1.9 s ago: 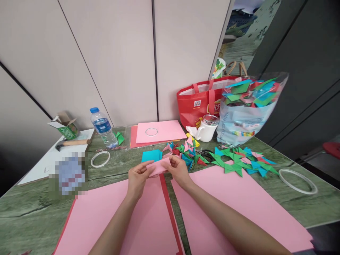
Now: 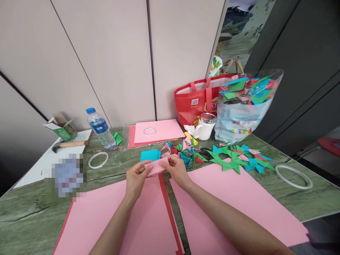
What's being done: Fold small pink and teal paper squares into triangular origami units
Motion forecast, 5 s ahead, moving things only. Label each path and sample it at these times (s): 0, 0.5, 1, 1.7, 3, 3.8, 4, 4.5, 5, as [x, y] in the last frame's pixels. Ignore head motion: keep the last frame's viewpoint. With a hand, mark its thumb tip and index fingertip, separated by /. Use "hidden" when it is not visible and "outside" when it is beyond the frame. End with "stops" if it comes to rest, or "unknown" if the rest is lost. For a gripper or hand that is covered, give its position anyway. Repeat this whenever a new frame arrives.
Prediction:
small pink paper square: [157, 166] [157, 166] [159, 175] [157, 169] [159, 169] [157, 168] [157, 167] [157, 165] [158, 164]
left hand: [153, 166]/[152, 161] [153, 167]/[152, 161] [159, 171]/[159, 168] [161, 171]/[160, 172] [155, 168]/[154, 171] [164, 172]/[161, 180] [164, 172]/[161, 179] [168, 175]/[165, 180] [166, 173]/[164, 180]
right hand: [161, 163]/[162, 164] [160, 163]/[163, 164] [158, 170]/[158, 170] [159, 165]/[161, 167] [160, 164]/[161, 166] [160, 163]/[161, 165] [160, 163]/[161, 165] stops

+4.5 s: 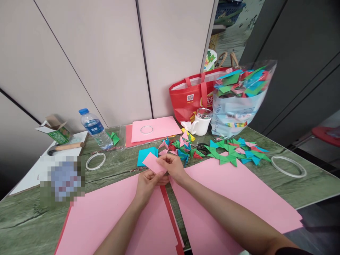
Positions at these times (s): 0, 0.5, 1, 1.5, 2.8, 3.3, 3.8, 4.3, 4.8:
small pink paper square: [154, 164] [155, 162] [156, 163] [147, 157] [149, 164] [155, 165] [158, 168] [159, 166] [159, 172]
left hand: [165, 172]/[163, 178] [163, 171]/[162, 177] [154, 166]/[153, 165] [144, 161]/[143, 159] [152, 164]/[142, 153] [151, 166]/[151, 159] [150, 168]/[156, 164] [159, 174]/[158, 162] [158, 174]/[158, 163]
right hand: [158, 160]/[159, 162] [158, 159]/[160, 161] [154, 169]/[155, 154] [161, 163]/[161, 152] [153, 171]/[149, 163] [158, 158]/[157, 166] [160, 156]/[162, 161] [158, 161]/[158, 151] [157, 164]/[156, 158]

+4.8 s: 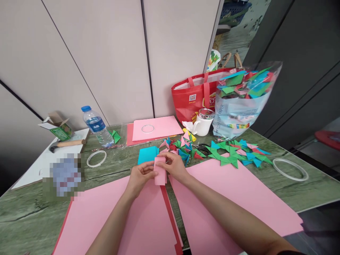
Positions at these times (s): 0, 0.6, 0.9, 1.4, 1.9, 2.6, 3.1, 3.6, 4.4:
left hand: [159, 172]/[158, 162] [159, 169]/[157, 168] [159, 168]/[157, 167] [159, 169]/[157, 167] [160, 170]/[158, 167] [163, 174]/[163, 169] [164, 176]/[162, 170] [164, 175]/[161, 171] [164, 177]/[154, 160]
right hand: [157, 163]/[156, 157] [156, 165]/[157, 160] [157, 163]/[157, 158] [157, 164]/[158, 159] [157, 163]/[159, 161] [157, 163]/[159, 161] [157, 163]/[159, 160] [157, 163]/[159, 160] [155, 174]/[155, 165]

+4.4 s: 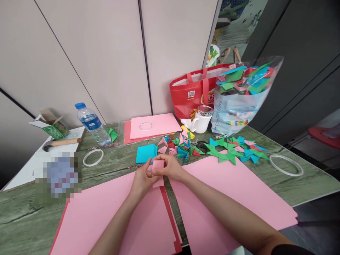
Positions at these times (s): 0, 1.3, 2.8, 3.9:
small pink paper square: [157, 172] [157, 177] [166, 151] [155, 159]
left hand: [163, 175]/[152, 159] [161, 173]/[155, 155] [148, 162]/[147, 161] [155, 164]/[153, 153]
right hand: [153, 173]/[153, 163] [158, 170]/[156, 168] [167, 146]/[167, 147] [155, 164]/[153, 157]

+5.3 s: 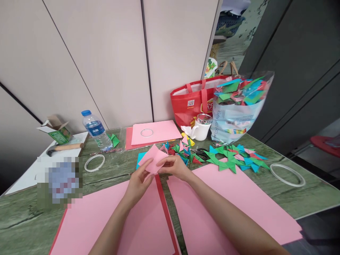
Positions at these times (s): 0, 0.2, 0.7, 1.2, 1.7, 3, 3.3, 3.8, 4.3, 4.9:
left hand: [154, 174]/[154, 159] [155, 174]/[151, 158] [151, 170]/[146, 160] [152, 170]/[146, 158] [150, 170]/[146, 158] [151, 170]/[147, 159] [149, 169]/[144, 157] [151, 170]/[145, 157] [150, 171]/[138, 152] [147, 167]/[140, 153]
right hand: [158, 172]/[157, 166] [157, 175]/[157, 168] [154, 175]/[160, 164] [154, 171]/[164, 163] [153, 170]/[158, 168] [153, 173]/[160, 154] [155, 172]/[158, 154] [152, 173]/[156, 157] [153, 173]/[156, 159] [156, 166]/[160, 162]

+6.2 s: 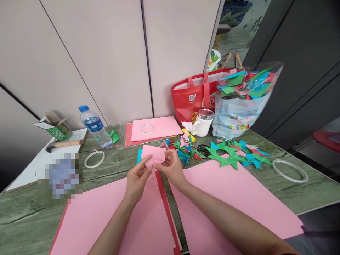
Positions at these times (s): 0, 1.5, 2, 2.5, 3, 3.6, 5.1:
left hand: [153, 167]/[150, 155] [154, 166]/[148, 156] [153, 167]/[147, 155] [153, 167]/[147, 155] [152, 167]/[147, 155] [153, 170]/[147, 155] [146, 164]/[145, 155]
right hand: [155, 166]/[165, 154] [156, 166]/[157, 158] [156, 166]/[159, 160] [154, 168]/[154, 160] [154, 169]/[154, 159] [155, 166]/[154, 162] [157, 170]/[151, 168]

